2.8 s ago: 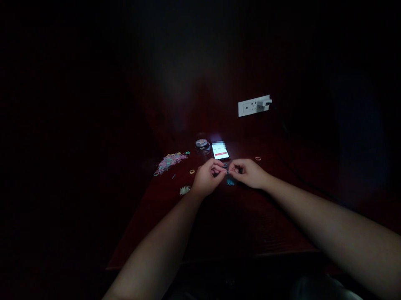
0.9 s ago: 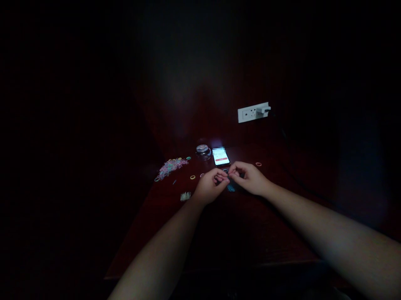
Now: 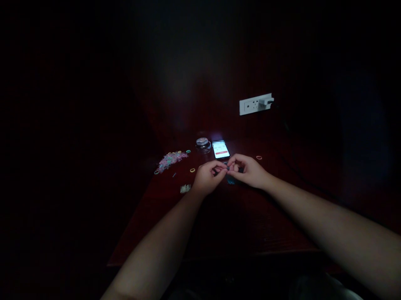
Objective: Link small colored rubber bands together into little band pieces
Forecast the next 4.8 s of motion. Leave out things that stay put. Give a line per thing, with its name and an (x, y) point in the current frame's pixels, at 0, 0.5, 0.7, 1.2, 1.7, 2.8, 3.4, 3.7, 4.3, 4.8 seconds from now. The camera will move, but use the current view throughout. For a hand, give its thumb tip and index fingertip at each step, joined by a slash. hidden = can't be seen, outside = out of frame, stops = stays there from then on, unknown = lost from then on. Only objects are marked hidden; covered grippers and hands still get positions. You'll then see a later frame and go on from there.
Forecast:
right hand: (228, 173)/(229, 168) (229, 171)/(229, 172) (229, 170)/(229, 172) (234, 165)/(234, 167) (228, 171)/(230, 173) (232, 170)/(230, 168) (231, 167)/(233, 170) (232, 167)/(234, 170) stops

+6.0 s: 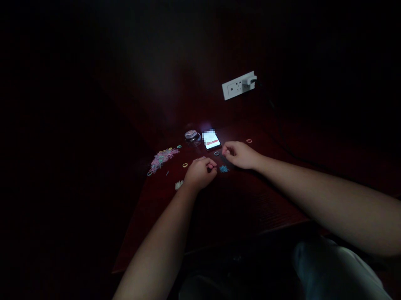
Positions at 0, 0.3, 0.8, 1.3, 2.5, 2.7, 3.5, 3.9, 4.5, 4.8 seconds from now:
small teal rubber band: (167, 173) (167, 173) (167, 173) (167, 173) (169, 171) (169, 173) (216, 159) (217, 158) stops
left hand: (215, 170)/(217, 168) (213, 170)/(215, 166) (220, 170)/(221, 170) (219, 170)/(219, 169) (167, 174)/(168, 175) (167, 173)/(169, 175) (216, 158)/(216, 159) stops
right hand: (226, 155)/(224, 156) (227, 158)/(226, 159) (225, 160)/(224, 161) (225, 159)/(224, 160) (226, 151)/(226, 153) (224, 151)/(224, 154) (217, 161)/(221, 165) (219, 158)/(223, 166) (220, 158)/(222, 160) (222, 156)/(222, 159)

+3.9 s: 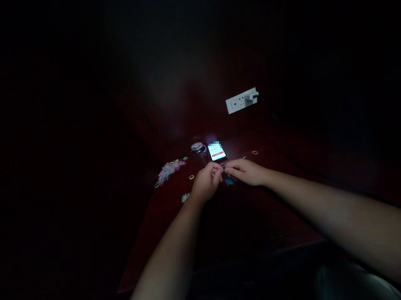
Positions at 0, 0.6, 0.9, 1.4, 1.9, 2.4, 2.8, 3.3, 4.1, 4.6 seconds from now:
right hand: (225, 171)/(230, 179) (226, 171)/(228, 173) stops

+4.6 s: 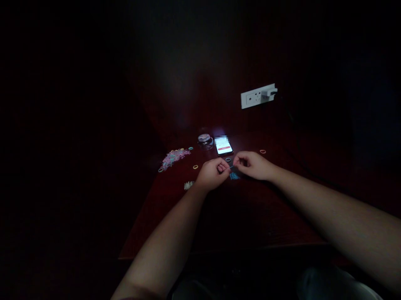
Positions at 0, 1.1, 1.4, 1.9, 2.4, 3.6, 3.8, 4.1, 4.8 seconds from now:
left hand: (228, 170)/(229, 170) (225, 173)/(228, 171) (228, 177)/(229, 174) (232, 178)/(231, 175) (232, 177)/(231, 174) (184, 165)/(176, 165) (179, 166)/(175, 165) (178, 164)/(177, 163) (180, 164)/(182, 164)

